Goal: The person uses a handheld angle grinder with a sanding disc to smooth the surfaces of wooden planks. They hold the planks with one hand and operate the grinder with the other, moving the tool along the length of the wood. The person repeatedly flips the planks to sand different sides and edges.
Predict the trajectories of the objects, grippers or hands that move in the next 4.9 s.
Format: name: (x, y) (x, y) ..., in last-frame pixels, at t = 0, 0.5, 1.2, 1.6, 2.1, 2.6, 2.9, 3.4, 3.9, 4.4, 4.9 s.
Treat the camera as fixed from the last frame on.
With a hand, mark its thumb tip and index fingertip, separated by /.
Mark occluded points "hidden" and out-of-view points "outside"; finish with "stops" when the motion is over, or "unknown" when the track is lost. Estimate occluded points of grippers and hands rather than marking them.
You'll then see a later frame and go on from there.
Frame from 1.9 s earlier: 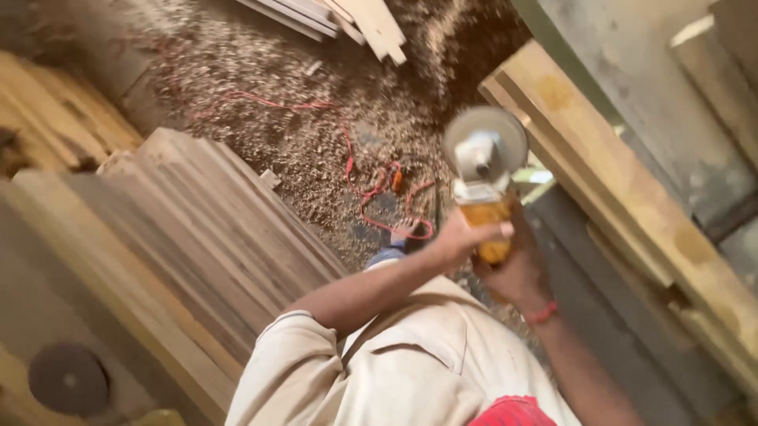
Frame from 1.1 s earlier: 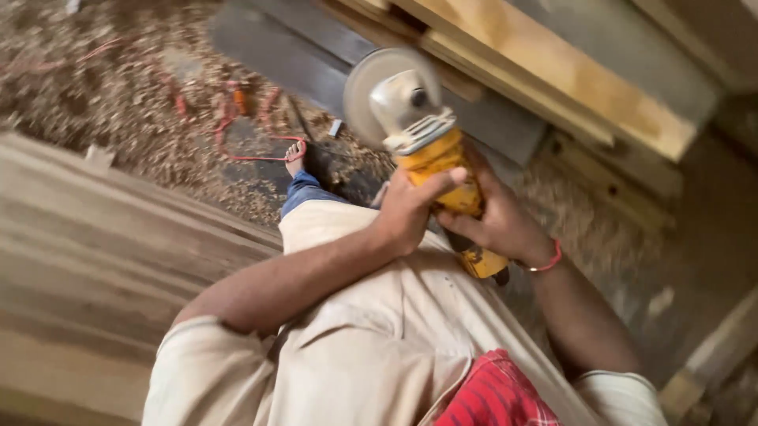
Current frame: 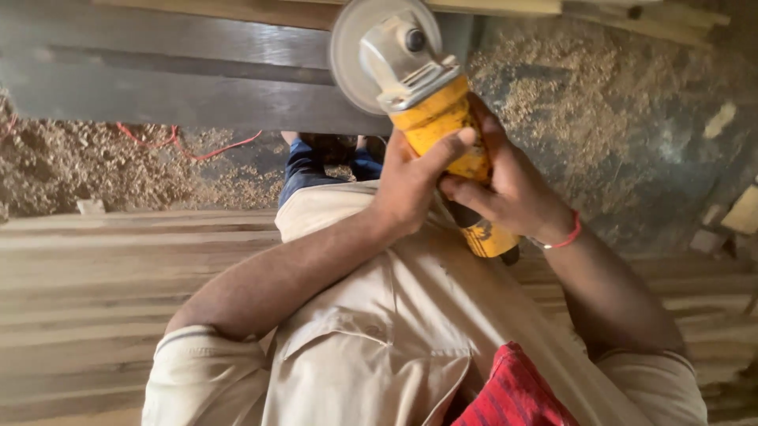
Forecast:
yellow angle grinder: (432, 115) (574, 113) (278, 107) (317, 105) (560, 101) (580, 117) (382, 95) (316, 123) (364, 116) (523, 116) (507, 115)
left hand: (463, 134)/(460, 109) (601, 140)/(575, 115) (314, 126)/(321, 105) (348, 127)/(355, 108) (589, 129)/(568, 102) (608, 146)/(584, 116) (417, 120)/(414, 94) (358, 147)/(348, 115) (409, 145)/(398, 116) (547, 149)/(516, 108) (530, 150)/(501, 109)
right hand: (441, 184)/(458, 90) (568, 171)/(593, 97) (320, 182)/(319, 79) (351, 184)/(355, 76) (556, 164)/(577, 90) (563, 173)/(591, 103) (400, 170)/(400, 80) (344, 175)/(348, 101) (375, 175)/(381, 106) (487, 164)/(513, 113) (474, 168)/(510, 115)

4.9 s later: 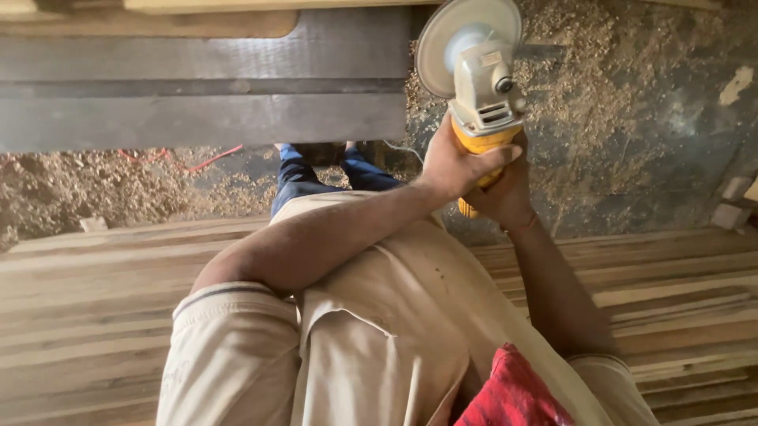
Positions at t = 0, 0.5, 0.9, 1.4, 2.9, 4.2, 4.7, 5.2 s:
yellow angle grinder: (486, 116) (300, 122) (268, 129) (484, 130) (511, 213) (463, 161) (625, 142) (433, 159)
long wooden plank with knots: outside outside outside outside (272, 75) (255, 181) stops
left hand: (512, 152)/(483, 108) (347, 146)/(334, 114) (316, 152)/(312, 120) (509, 164)/(490, 119) (273, 34)/(253, 5) (493, 188)/(472, 150) (656, 174)/(609, 134) (467, 185)/(452, 148)
right hand: (452, 174)/(486, 116) (322, 180)/(313, 107) (304, 180)/(299, 104) (457, 180)/(494, 125) (480, 250)/(524, 206) (465, 212)/(492, 146) (600, 190)/(646, 141) (444, 212)/(462, 145)

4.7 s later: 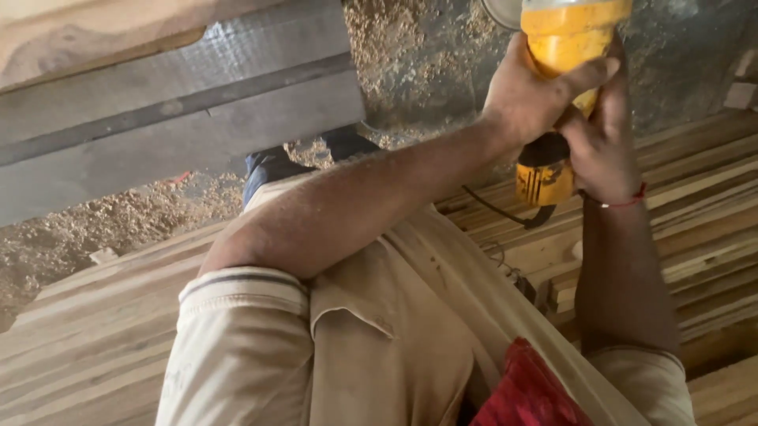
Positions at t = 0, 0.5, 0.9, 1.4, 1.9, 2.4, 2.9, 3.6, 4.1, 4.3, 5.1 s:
yellow angle grinder: (568, 41) (343, 104) (215, 155) (26, 190) (286, 127) (382, 113) (157, 174) (94, 169) (255, 146) (151, 167) (246, 115)
left hand: (606, 70)/(552, 38) (382, 125)/(364, 88) (233, 163)/(226, 123) (63, 202)/(74, 171) (320, 146)/(301, 113) (416, 138)/(388, 105) (189, 186)/(183, 155) (137, 187)/(128, 153) (286, 163)/(264, 130) (183, 182)/(179, 152) (286, 132)/(267, 104)
right hand: (551, 106)/(592, 34) (374, 165)/(367, 79) (266, 202)/(232, 113) (132, 230)/(51, 147) (312, 184)/(297, 101) (379, 167)/(388, 99) (204, 223)/(160, 137) (184, 233)/(126, 137) (276, 212)/(262, 129) (199, 232)/(169, 163) (306, 182)/(274, 88)

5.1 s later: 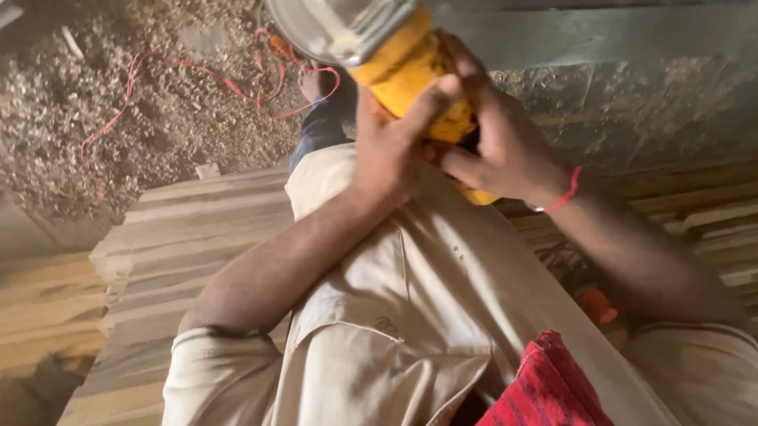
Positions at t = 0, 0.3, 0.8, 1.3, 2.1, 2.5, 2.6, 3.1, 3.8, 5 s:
yellow angle grinder: (397, 62) (523, 62) (467, 82) (135, 104) (281, 93) (378, 100) (404, 100) (515, 111) (698, 144) (652, 154)
left hand: (441, 89)/(417, 53) (572, 88)/(539, 55) (510, 110)/(477, 73) (155, 114)/(158, 79) (327, 125)/(310, 84) (422, 127)/(400, 87) (446, 129)/(428, 89) (554, 150)/(529, 104) (729, 185)/(684, 132) (677, 192)/(657, 145)
right hand: (430, 148)/(443, 35) (531, 142)/(564, 49) (466, 167)/(487, 75) (212, 164)/(172, 66) (333, 178)/(328, 70) (412, 176)/(421, 77) (430, 178)/(445, 82) (506, 192)/(555, 107) (658, 209)/(737, 157) (614, 212)/(687, 159)

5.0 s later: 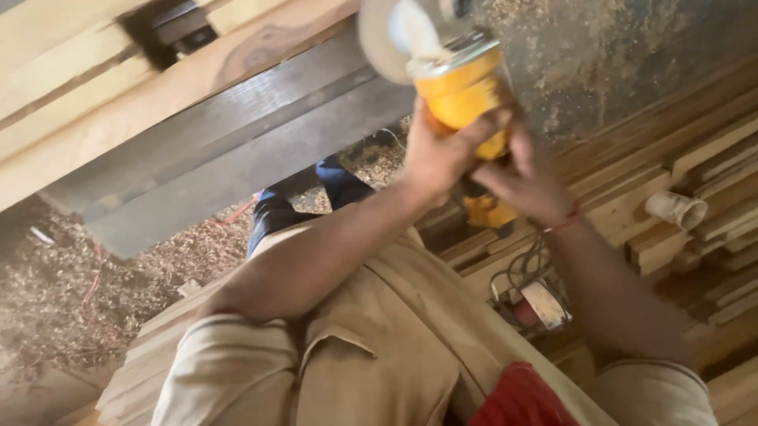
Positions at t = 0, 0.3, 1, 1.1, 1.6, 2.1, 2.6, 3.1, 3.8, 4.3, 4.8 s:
yellow angle grinder: (459, 89) (291, 147) (20, 231) outside (68, 220) (299, 132) (235, 166) outside (174, 179) (334, 136) (478, 109)
left hand: (496, 116)/(469, 77) (332, 166)/(316, 132) (49, 242)/(49, 210) (1, 258)/(6, 226) (103, 230)/(96, 199) (324, 157)/(303, 119) (259, 188)/(241, 151) (6, 273)/(8, 242) (211, 191)/(196, 163) (369, 158)/(352, 120) (515, 137)/(484, 99)
right hand: (461, 157)/(485, 81) (332, 207)/(322, 122) (119, 263)/(25, 199) (85, 277)/outside (152, 274)/(73, 193) (326, 206)/(315, 125) (273, 235)/(240, 160) (94, 299)/outside (247, 241)/(191, 152) (372, 210)/(347, 121) (481, 191)/(503, 103)

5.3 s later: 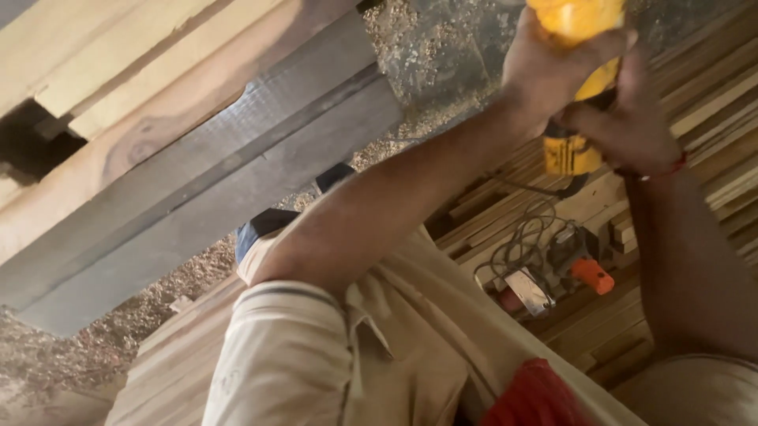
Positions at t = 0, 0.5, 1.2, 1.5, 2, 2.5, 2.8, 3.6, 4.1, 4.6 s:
yellow angle grinder: (578, 24) (535, 37) (177, 194) (46, 245) outside (61, 224) (148, 188) outside (51, 258) (173, 198)
left hand: (625, 38)/(569, 6) (579, 66)/(527, 32) (215, 211)/(201, 177) (78, 259)/(78, 219) (19, 299)/(22, 259) (97, 229)/(92, 199) (187, 201)/(168, 170) outside (85, 270)/(79, 233) (208, 214)/(197, 180)
right hand: (557, 113)/(581, 22) (521, 130)/(547, 37) (248, 259)/(193, 168) (160, 286)/(58, 214) (89, 323)/outside (137, 267)/(79, 195) (196, 248)/(162, 170) (52, 346)/outside (128, 297)/(57, 241) (221, 257)/(193, 181)

